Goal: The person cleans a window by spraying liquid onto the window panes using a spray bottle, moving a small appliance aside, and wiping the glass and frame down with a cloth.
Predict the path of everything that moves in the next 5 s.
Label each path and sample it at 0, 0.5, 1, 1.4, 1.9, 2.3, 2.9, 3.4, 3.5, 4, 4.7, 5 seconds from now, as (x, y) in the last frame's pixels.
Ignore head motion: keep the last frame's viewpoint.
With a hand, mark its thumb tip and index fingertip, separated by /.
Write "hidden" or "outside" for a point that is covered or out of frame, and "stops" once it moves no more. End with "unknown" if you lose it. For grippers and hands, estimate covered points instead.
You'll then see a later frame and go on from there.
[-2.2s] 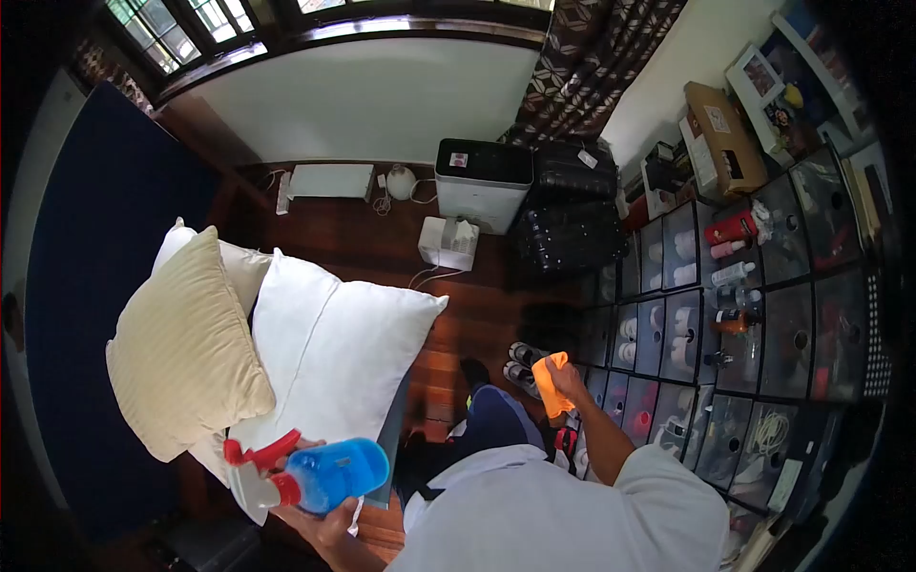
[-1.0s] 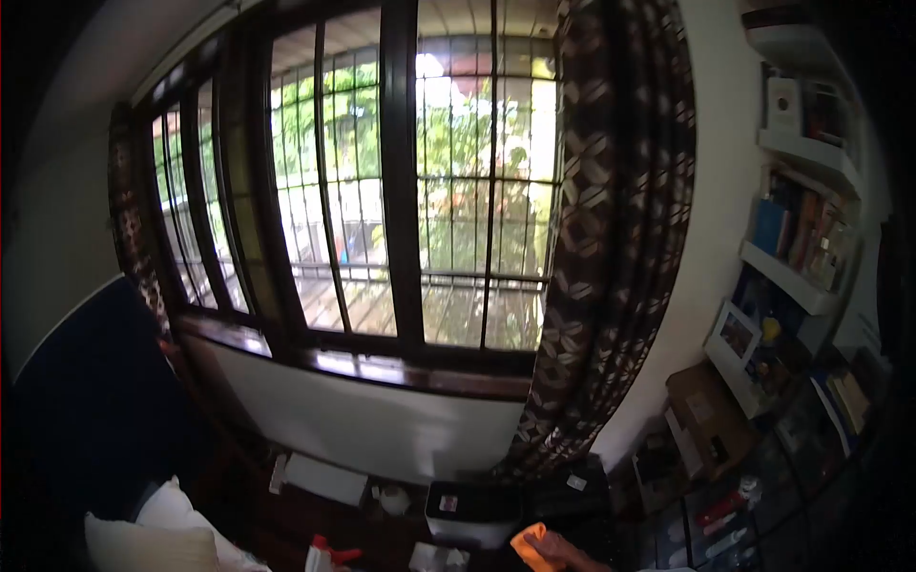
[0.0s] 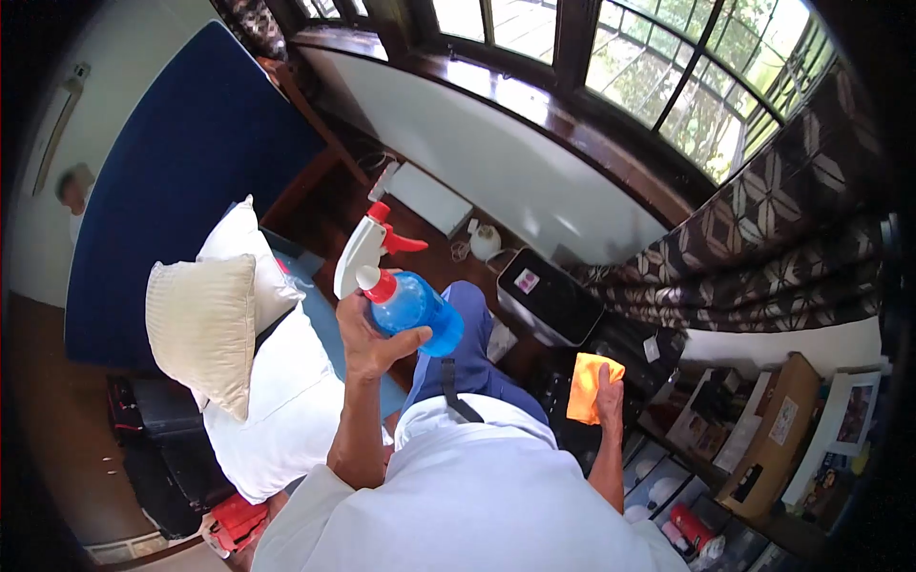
blue spray bottle: (401, 300) (567, 238) (588, 54) hidden hidden hidden hidden hidden hidden outside (513, 69) (518, 71)
orange cloth: (591, 388) (558, 294) (586, 164) outside hidden hidden hidden hidden hidden hidden hidden hidden
left hand: (431, 328)/(397, 272) (604, 287)/(558, 205) (618, 37)/outside unknown
right hand: (603, 361)/(592, 374) (592, 287)/(573, 252) (614, 109)/(600, 98) outside unknown

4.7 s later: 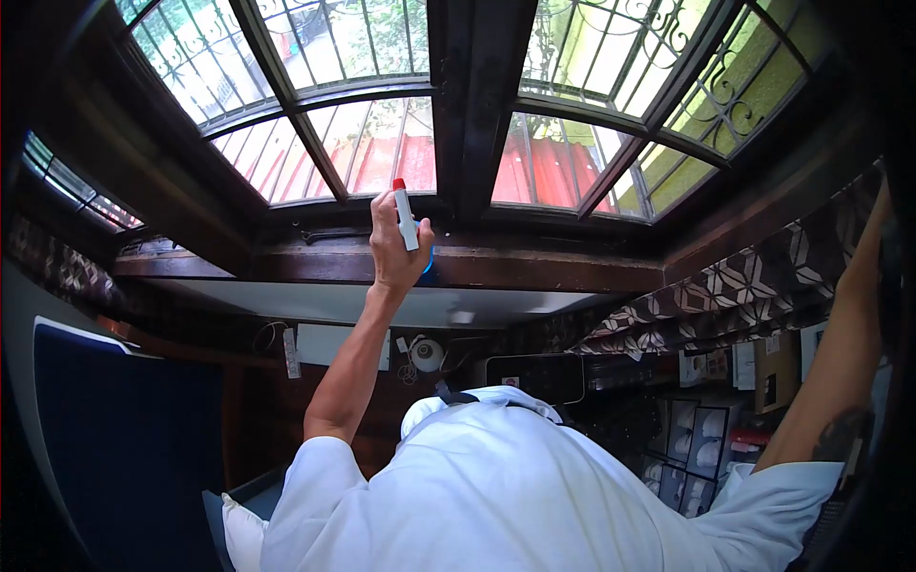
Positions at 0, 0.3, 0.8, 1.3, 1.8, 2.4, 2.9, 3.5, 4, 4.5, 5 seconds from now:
orange cloth: hidden hidden (502, 258) (607, 265) (607, 265) (607, 265) (512, 253) (518, 246) (568, 346) (683, 250) hidden
left hand: (422, 216)/(403, 188) (431, 208)/(397, 183) (380, 255)/(335, 222) unknown
right hand: (834, 190)/(833, 176) (839, 138)/(839, 129) (542, 234)/(550, 232) unknown

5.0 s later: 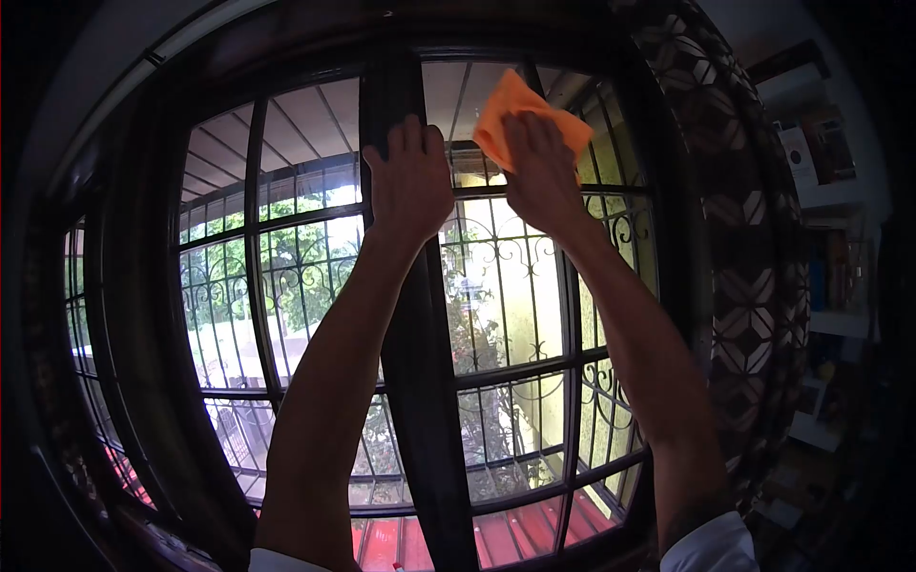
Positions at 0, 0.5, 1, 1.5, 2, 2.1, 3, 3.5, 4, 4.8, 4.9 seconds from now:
orange cloth: (527, 123) (480, 156) (484, 82) (495, 70) (455, 151) (466, 170) (520, 96) (455, 79) (458, 124) (524, 176) (528, 163)
left hand: (436, 163)/(427, 130) (420, 159)/(415, 121) (417, 164)/(412, 121) (418, 160)/(409, 117) (417, 159)/(403, 118) (415, 160)/(402, 119) (417, 169)/(403, 120) (419, 168)/(403, 119) (421, 153)/(416, 119) (404, 156)/(404, 119) (404, 154)/(405, 118)
right hand: (509, 168)/(507, 119) (483, 175)/(461, 144) (453, 100)/(461, 68) (457, 91)/(465, 61) (483, 166)/(441, 149) (488, 187)/(447, 172) (492, 118)/(500, 89) (431, 104)/(436, 74) (458, 154)/(435, 123) (542, 189)/(520, 175) (534, 189)/(518, 167)

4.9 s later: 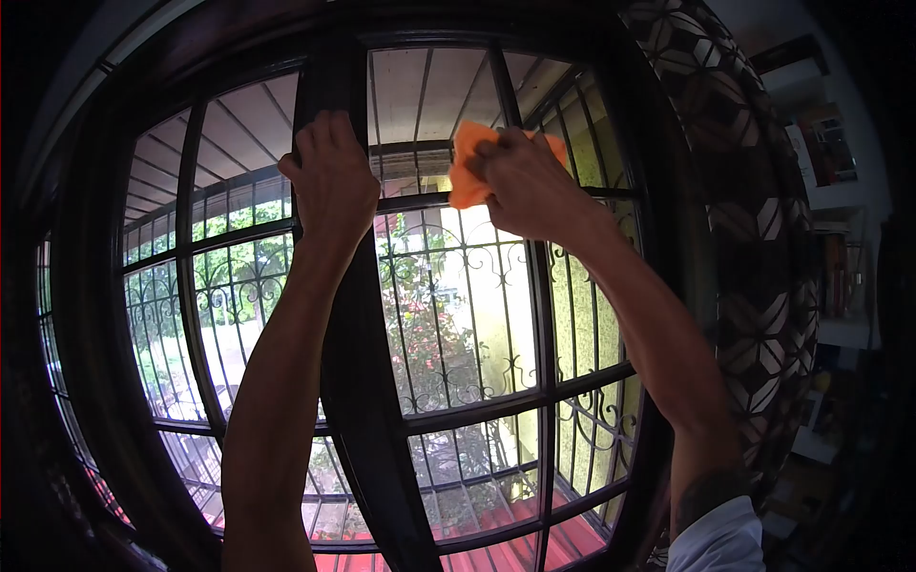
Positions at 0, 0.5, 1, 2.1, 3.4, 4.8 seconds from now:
orange cloth: (492, 162) (468, 70) (455, 69) (425, 88) (419, 184) (481, 110)
right hand: (500, 193)/(481, 166) (395, 78)/(435, 51) (421, 72)/(431, 47) (441, 107)/(405, 80) (437, 195)/(395, 183) (488, 128)/(445, 104)

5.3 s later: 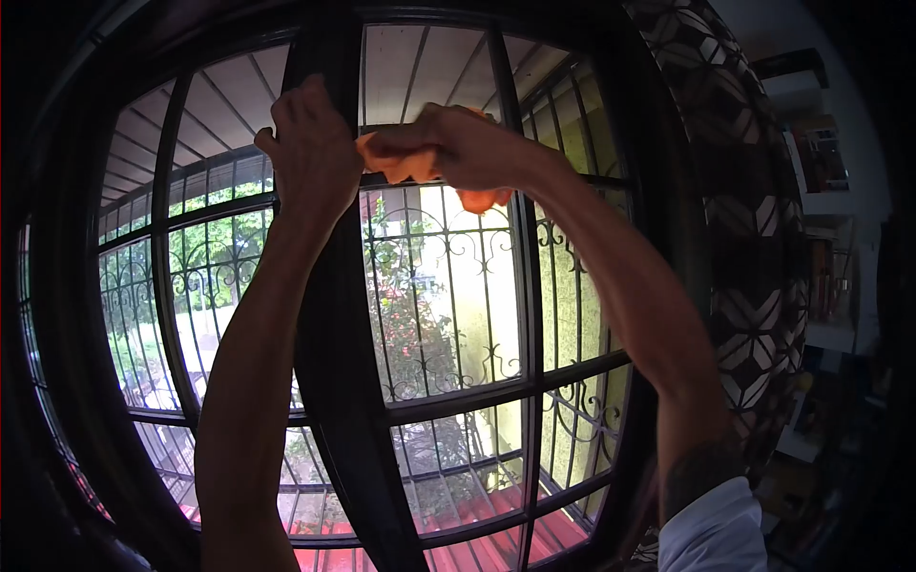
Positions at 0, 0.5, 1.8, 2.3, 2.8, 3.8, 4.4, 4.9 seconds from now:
orange cloth: (426, 157) (455, 157) (409, 53) (449, 50) (406, 99) hidden hidden hidden
left hand: (343, 129)/(319, 78) (336, 126)/(317, 77) (336, 137)/(324, 80) (332, 137)/(319, 78) (340, 136)/(345, 82) unknown
right hand: (428, 160)/(382, 152) (477, 159)/(430, 142) (375, 60)/(386, 25) (426, 62)/(422, 29) (417, 109)/(379, 74) unknown

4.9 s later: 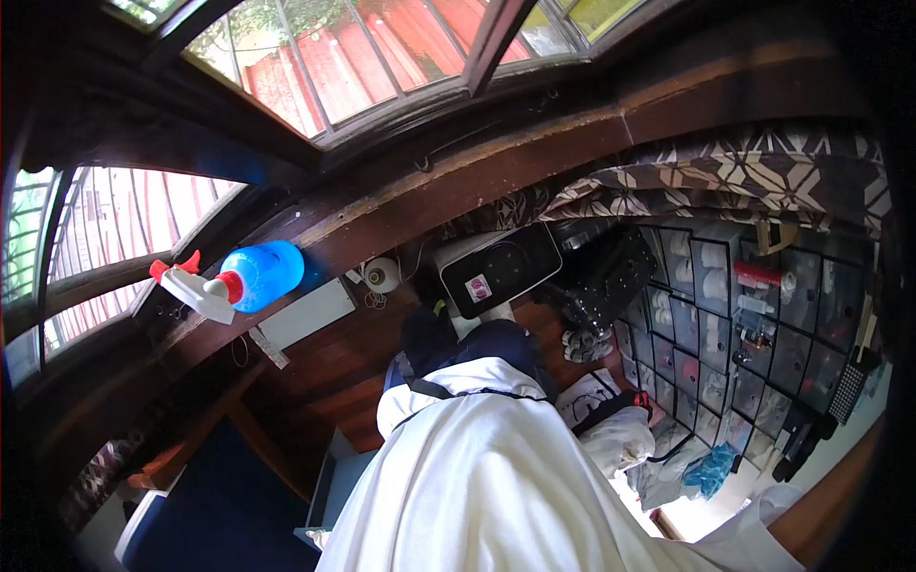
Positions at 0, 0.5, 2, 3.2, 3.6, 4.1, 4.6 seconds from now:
small white appliance with cord: (479, 317) (479, 317) (479, 317) (502, 332) (534, 350) (562, 357) (555, 361)

